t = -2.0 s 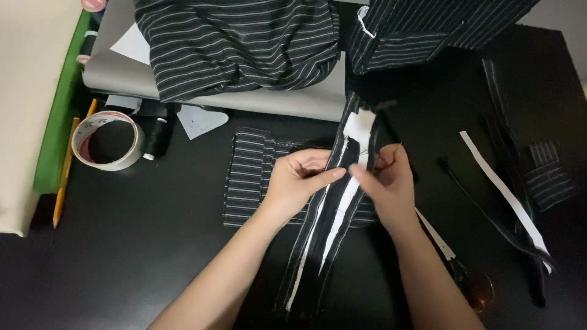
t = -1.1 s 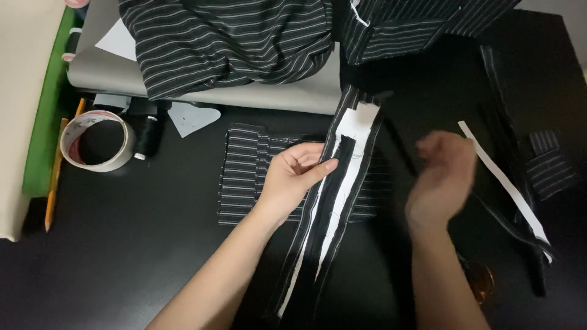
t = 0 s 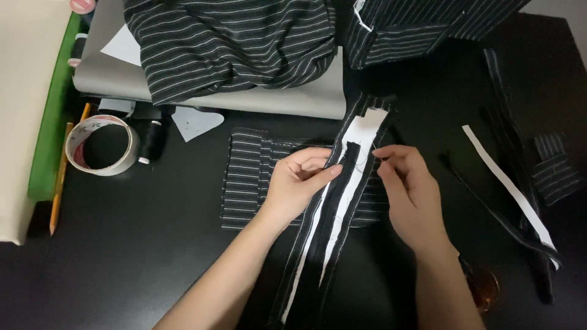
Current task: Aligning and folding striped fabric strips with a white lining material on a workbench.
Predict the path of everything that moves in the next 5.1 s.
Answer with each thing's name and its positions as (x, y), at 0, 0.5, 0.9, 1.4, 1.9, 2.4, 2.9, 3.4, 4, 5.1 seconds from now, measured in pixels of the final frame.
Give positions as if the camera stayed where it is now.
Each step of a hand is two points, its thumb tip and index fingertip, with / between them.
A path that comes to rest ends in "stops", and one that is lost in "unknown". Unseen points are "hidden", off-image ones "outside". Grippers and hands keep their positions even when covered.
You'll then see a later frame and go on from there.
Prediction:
long striped fabric strip with white lining: (335, 204) (333, 202) (333, 203) (327, 205) (325, 203) (323, 205) (307, 188) (333, 203) (344, 214) (345, 225)
sewing needle with black thread: (377, 160) (351, 169) (348, 169) (348, 172) (341, 180) (334, 190) (326, 200) hidden hidden hidden
left hand: (345, 170)/(342, 152) (343, 170)/(341, 152) (344, 169)/(342, 152) (337, 172)/(342, 163) (331, 168)/(343, 167) (331, 168)/(343, 168) (295, 141)/(290, 135) (345, 168)/(337, 155) (357, 188)/(352, 168) (351, 195)/(358, 179)
right hand: (386, 167)/(377, 156) (361, 183)/(358, 181) (359, 181)/(356, 182) (351, 177)/(352, 192) (343, 175)/(341, 188) (336, 182)/(343, 177) (328, 204)/(329, 205) (365, 168)/(359, 167) (388, 156)/(371, 157) (432, 145)/(433, 163)

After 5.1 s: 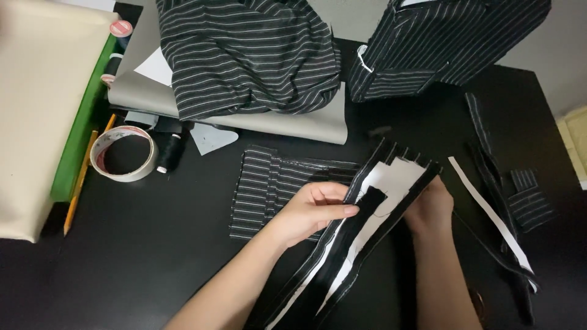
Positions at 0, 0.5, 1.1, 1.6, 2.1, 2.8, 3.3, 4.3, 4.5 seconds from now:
long striped fabric strip with white lining: (349, 237) (349, 245) (348, 230) (349, 237) (339, 224) (331, 218) (324, 213) stops
sewing needle with black thread: hidden hidden hidden (414, 172) (432, 172) hidden hidden (366, 177) (373, 173)
folded rectangular striped fabric panel: (295, 199) (295, 199) (295, 199) (282, 199) stops
left hand: (355, 209)/(361, 196) (357, 221)/(364, 207) (353, 207)/(351, 185) (364, 219)/(361, 197) (361, 203)/(359, 183) (354, 193)/(348, 172) (345, 184)/(338, 165) (352, 194)/(345, 168) (351, 191)/(343, 169)
right hand: (424, 171)/(425, 187) (466, 163)/(441, 168) (394, 192)/(409, 163) (362, 200)/(396, 194) (375, 181)/(413, 189) (359, 194)/(392, 192) (425, 166)/(433, 183) (372, 185)/(373, 182) (383, 186)/(375, 183)

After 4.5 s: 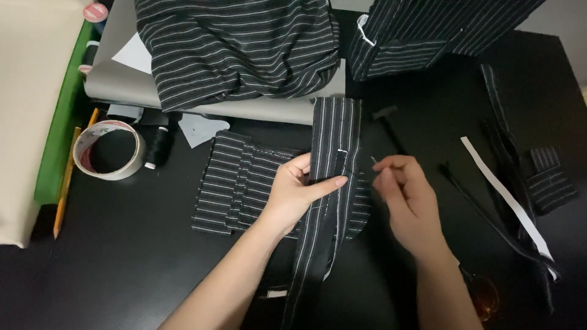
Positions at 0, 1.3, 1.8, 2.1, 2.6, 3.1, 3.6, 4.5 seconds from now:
sewing needle with black thread: (374, 160) (354, 178) (355, 176) (355, 174) (356, 172) (355, 181) (353, 181) (353, 187)
left hand: (350, 182)/(341, 157) (352, 187)/(345, 160) (345, 184)/(350, 172) (336, 184)/(352, 181) (341, 174)/(334, 161) (347, 180)/(340, 164) (352, 185)/(346, 170) (350, 186)/(352, 173)
right hand: (386, 175)/(377, 171) (363, 186)/(360, 187) (366, 203)/(378, 221) (360, 190)/(363, 202) (362, 182)/(361, 181) (361, 194)/(359, 187) (360, 202)/(359, 196) (359, 196)/(362, 193)

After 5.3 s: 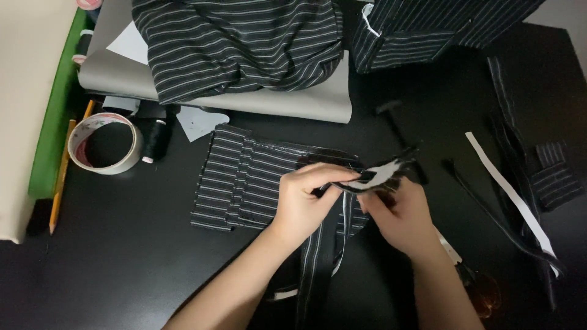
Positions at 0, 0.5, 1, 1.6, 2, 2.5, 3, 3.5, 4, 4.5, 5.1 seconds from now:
long striped fabric strip with white lining: (336, 204) (344, 206) (335, 199) (343, 220) (341, 216) (348, 226) (345, 220) (345, 222) (344, 215) (341, 218) (341, 221)
left hand: (349, 180)/(356, 173) (332, 175)/(357, 184) (347, 179)/(351, 168) (370, 203)/(366, 175) (367, 200)/(355, 145) (373, 213)/(364, 151) (369, 208)/(360, 152) (370, 208)/(363, 155) (366, 199)/(360, 155) (366, 201)/(366, 180) (362, 206)/(363, 187)
right hand: (364, 190)/(366, 204) (366, 199)/(365, 180) (382, 190)/(382, 188) (363, 177)/(367, 183) (363, 184)/(366, 187) (356, 176)/(361, 192) (367, 180)/(370, 186) (360, 182)/(353, 181) (383, 159)/(372, 159) (442, 138)/(434, 146) (461, 138)/(454, 145)

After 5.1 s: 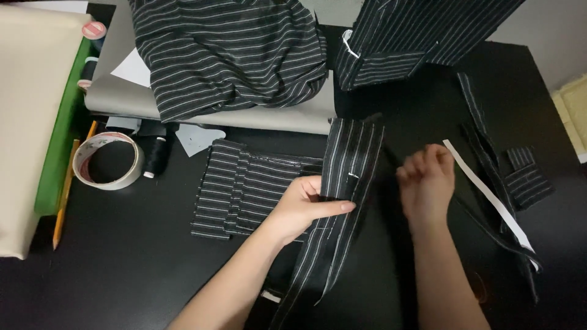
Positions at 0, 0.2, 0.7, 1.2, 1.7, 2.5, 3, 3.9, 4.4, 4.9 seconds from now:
long striped fabric strip with white lining: (333, 225) (333, 225) (333, 228) (324, 216) (340, 234) (329, 216) (323, 210) (317, 202) (321, 207) (321, 207)
sewing needle with black thread: hidden hidden hidden hidden hidden hidden (359, 166) (347, 172) (340, 175) (341, 173)
left hand: (351, 209)/(352, 192) (350, 210)/(351, 193) (354, 213)/(356, 194) (341, 190)/(344, 180) (354, 216)/(357, 191) (352, 187)/(351, 180) (339, 175)/(340, 165) (317, 165)/(322, 155) (339, 178)/(332, 159) (330, 175)/(333, 160)
right hand: (436, 145)/(431, 151) (454, 146)/(446, 154) (444, 146)/(439, 151) (431, 147)/(423, 152) (363, 190)/(371, 167) (374, 164)/(413, 171) (383, 161)/(364, 168) (463, 151)/(439, 144) (356, 181)/(344, 174) (350, 183)/(343, 183)

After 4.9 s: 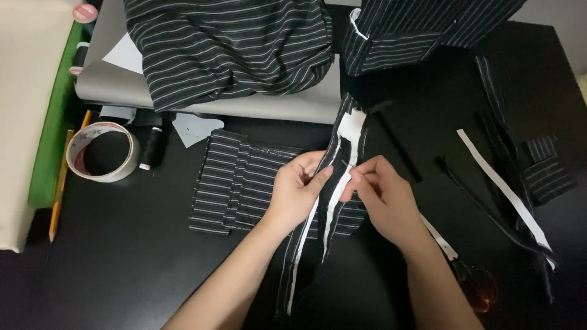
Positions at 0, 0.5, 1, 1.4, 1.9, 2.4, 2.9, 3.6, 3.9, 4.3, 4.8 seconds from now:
long striped fabric strip with white lining: (324, 202) (326, 204) (325, 202) (331, 200) (325, 198) (329, 202) (328, 206) (329, 205) (330, 205) (333, 203) (344, 197)
sewing needle with black thread: (346, 165) (346, 166) (351, 166) (354, 166) (359, 166) (353, 168) (377, 151) (346, 171) (345, 172) hidden hidden
left hand: (333, 168)/(337, 151) (337, 171)/(339, 151) (334, 177)/(347, 167) (326, 175)/(349, 169) (333, 165)/(329, 143) (343, 170)/(335, 157) (342, 179)/(337, 162) (340, 176)/(338, 158) (340, 176)/(340, 160) (335, 176)/(349, 168) (338, 182)/(356, 180)
right hand: (355, 177)/(348, 177) (356, 175)/(352, 179) (355, 176)/(349, 185) (351, 171)/(352, 181) (374, 167)/(363, 169) (361, 171)/(357, 167) (386, 164)/(380, 160) (356, 187)/(352, 189) (354, 188)/(352, 189) (352, 186)/(352, 187) (357, 175)/(352, 169)

